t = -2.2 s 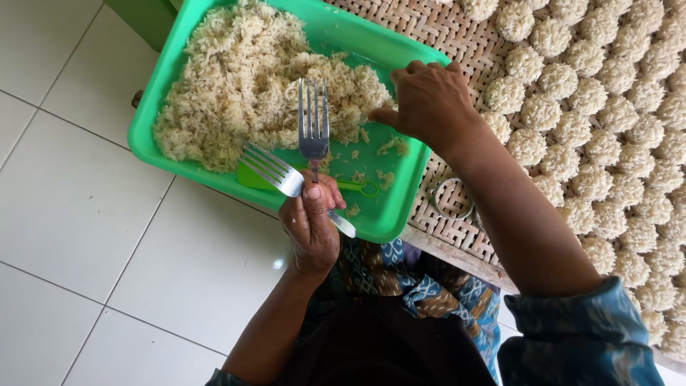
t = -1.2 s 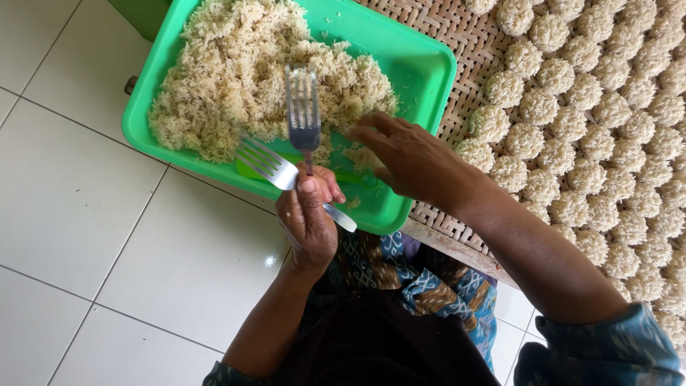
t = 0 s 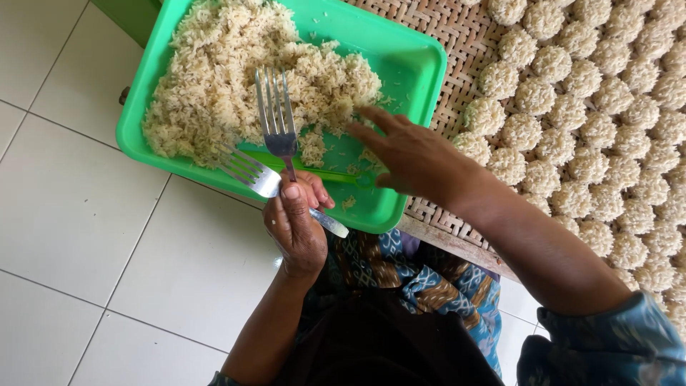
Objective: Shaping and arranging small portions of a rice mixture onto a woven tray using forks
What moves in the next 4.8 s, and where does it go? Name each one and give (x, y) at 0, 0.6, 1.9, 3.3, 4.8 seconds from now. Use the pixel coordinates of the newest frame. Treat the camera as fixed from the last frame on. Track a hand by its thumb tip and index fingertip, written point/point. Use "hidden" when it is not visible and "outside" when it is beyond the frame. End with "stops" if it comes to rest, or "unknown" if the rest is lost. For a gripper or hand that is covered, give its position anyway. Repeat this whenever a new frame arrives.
metal fork: (287, 161) (292, 163) (319, 166) (374, 175) (471, 205)
metal fork: (282, 193) (286, 195) (313, 195) (354, 202) (446, 244)
small rice portion: hidden (374, 161) (453, 181) (469, 186) (469, 186)
left hand: (291, 182)/(319, 202) (294, 184)/(323, 207) (323, 185)/(344, 212) (369, 198)/(380, 214) (462, 229)/(458, 259)
right hand: (385, 178)/(352, 125) (388, 181)/(358, 145) (468, 198)/(449, 164) (501, 187)/(511, 146) (580, 190)/(593, 120)

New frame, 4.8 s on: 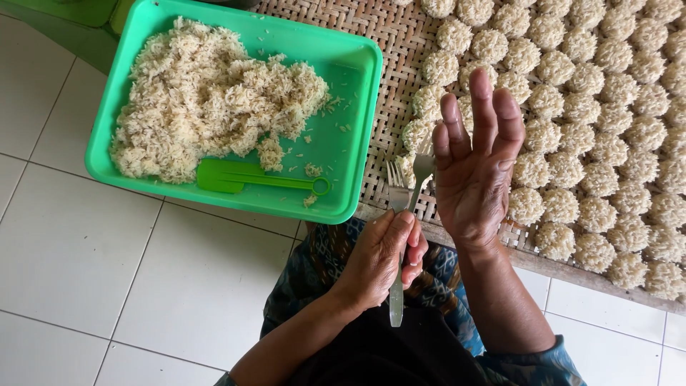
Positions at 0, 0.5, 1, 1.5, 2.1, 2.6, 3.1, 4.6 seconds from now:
metal fork: (417, 191) (406, 185) (400, 187) (379, 176) (437, 207) (454, 215) (448, 217) (355, 145)
metal fork: (398, 231) (389, 226) (385, 216) (364, 211) (417, 225) (436, 227) (425, 247) (344, 184)
left hand: (410, 215)/(412, 244) (400, 208)/(403, 236) (394, 206)/(397, 237) (369, 198)/(374, 229) (424, 238)/(422, 249) (442, 244)/(432, 259) (441, 245)/(433, 275) (357, 176)/(374, 192)
right hand: (496, 160)/(503, 94) (486, 163)/(496, 106) (431, 157)/(428, 149) (426, 168)/(417, 169) (566, 117)/(521, 79) (575, 140)/(536, 70) (562, 152)/(555, 82) (437, 182)/(426, 172)

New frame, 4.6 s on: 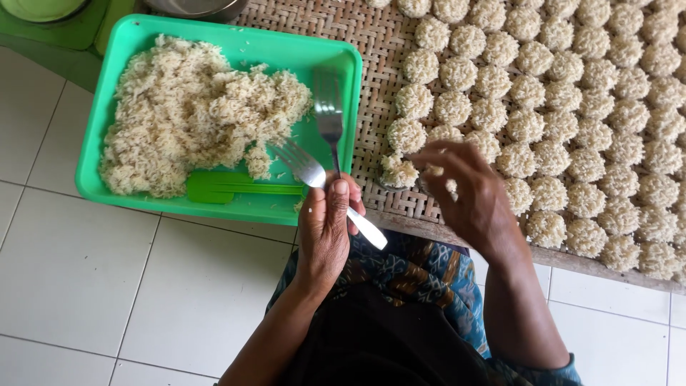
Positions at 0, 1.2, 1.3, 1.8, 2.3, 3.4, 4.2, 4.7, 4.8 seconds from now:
metal fork: (334, 152) (411, 210) (410, 206) (420, 206) (422, 203) (418, 202) (408, 194) (406, 199) (405, 200)
metal fork: (327, 191) (516, 228) (513, 226) (489, 221) (489, 214) (498, 218) (507, 212) (495, 209) (495, 205)
left hand: (338, 182)/(358, 197) (389, 223)/(401, 208) (387, 220)/(399, 204) (397, 220)/(408, 206) (401, 213)/(412, 206) (399, 213)/(407, 204) (385, 210)/(396, 200) stops
right hand: (423, 180)/(412, 171) (544, 249)/(564, 243) (537, 246)/(557, 241) (496, 236)/(508, 235) (509, 228)/(500, 231) (521, 226)/(514, 228) (524, 221)/(514, 222) (516, 218)/(507, 222) (517, 217)/(508, 220)

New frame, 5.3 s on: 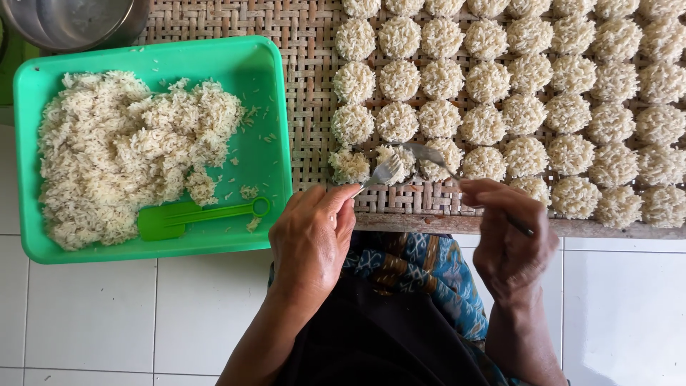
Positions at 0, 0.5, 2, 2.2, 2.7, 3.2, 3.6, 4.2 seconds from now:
metal fork: (364, 187) (368, 185) (350, 182) (350, 181) (347, 171) (360, 174) (362, 173) (352, 169)
metal fork: (462, 182) (470, 189) (433, 179) (444, 175) (459, 172) (443, 174) (459, 174) (443, 170)
left hand: (346, 201)/(356, 190) (350, 201)/(358, 189) (332, 197)/(340, 186) (333, 198)/(341, 187) (329, 194)/(334, 176) (340, 193)/(350, 181) (342, 188)/(349, 177) (332, 189)/(340, 176)
right hand: (485, 191)/(474, 196) (497, 198)/(493, 203) (462, 186)/(453, 192) (472, 180)/(463, 188) (483, 181)/(485, 184) (465, 179)/(456, 187) (486, 180)/(479, 186) (473, 182)/(463, 189)

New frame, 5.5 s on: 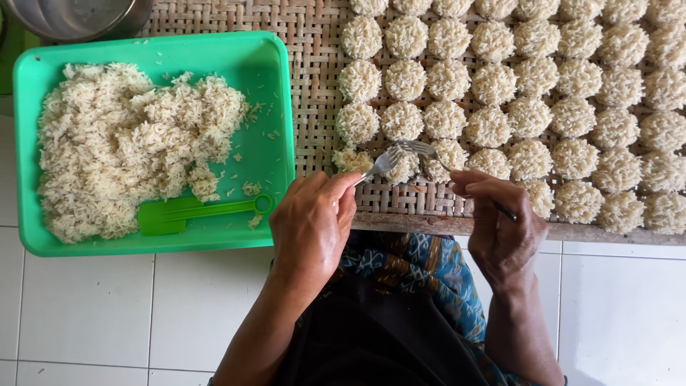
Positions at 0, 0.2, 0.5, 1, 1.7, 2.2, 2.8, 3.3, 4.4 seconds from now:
metal fork: (366, 176) (343, 174) (340, 187) (352, 184) (366, 171) (361, 172) (363, 186) (363, 186) (359, 193)
metal fork: (451, 172) (454, 170) (444, 169) (460, 170) (456, 172) (461, 177) (465, 181) (457, 186) (470, 182)
left hand: (344, 189)/(353, 176) (322, 192)/(331, 178) (322, 202)/(329, 189) (336, 197)/(339, 184) (347, 184)/(352, 172) (341, 185)/(346, 169) (339, 204)/(346, 191) (342, 200)/(348, 188) (341, 204)/(346, 195)
right hand: (479, 182)/(470, 189) (483, 182)/(473, 188) (473, 178)/(468, 185) (488, 175)/(493, 176) (482, 184)/(483, 187) (487, 188)/(487, 189) (495, 186)/(501, 185) (483, 187)/(486, 188) (499, 184)/(504, 183)

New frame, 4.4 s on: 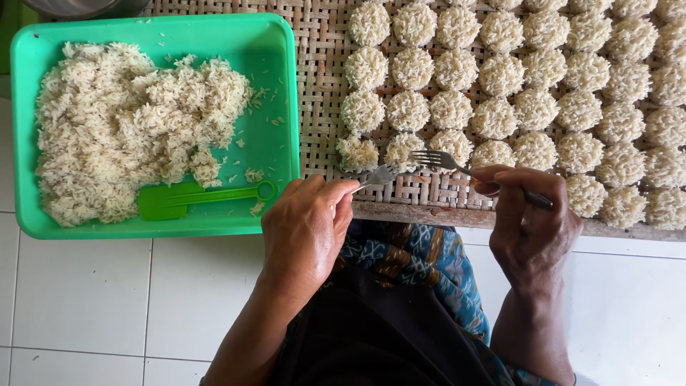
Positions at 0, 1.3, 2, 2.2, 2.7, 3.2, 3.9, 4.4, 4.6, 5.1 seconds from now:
metal fork: (362, 186) (376, 186) (379, 184) (373, 191) (352, 184) (358, 177) (361, 180) (362, 180) stops
metal fork: (475, 176) (487, 186) (481, 185) (471, 180) (466, 172) (454, 168) (485, 177) (466, 187) (459, 183) (449, 181)
right hand: (504, 178)/(509, 177) (511, 194)/(517, 194) (512, 196)/(519, 197) (499, 186)/(504, 188) (491, 176)/(497, 178) (476, 174)/(479, 177) (511, 185)/(520, 188) (494, 197)/(497, 197) (485, 190)/(486, 190) (471, 190)/(473, 190)

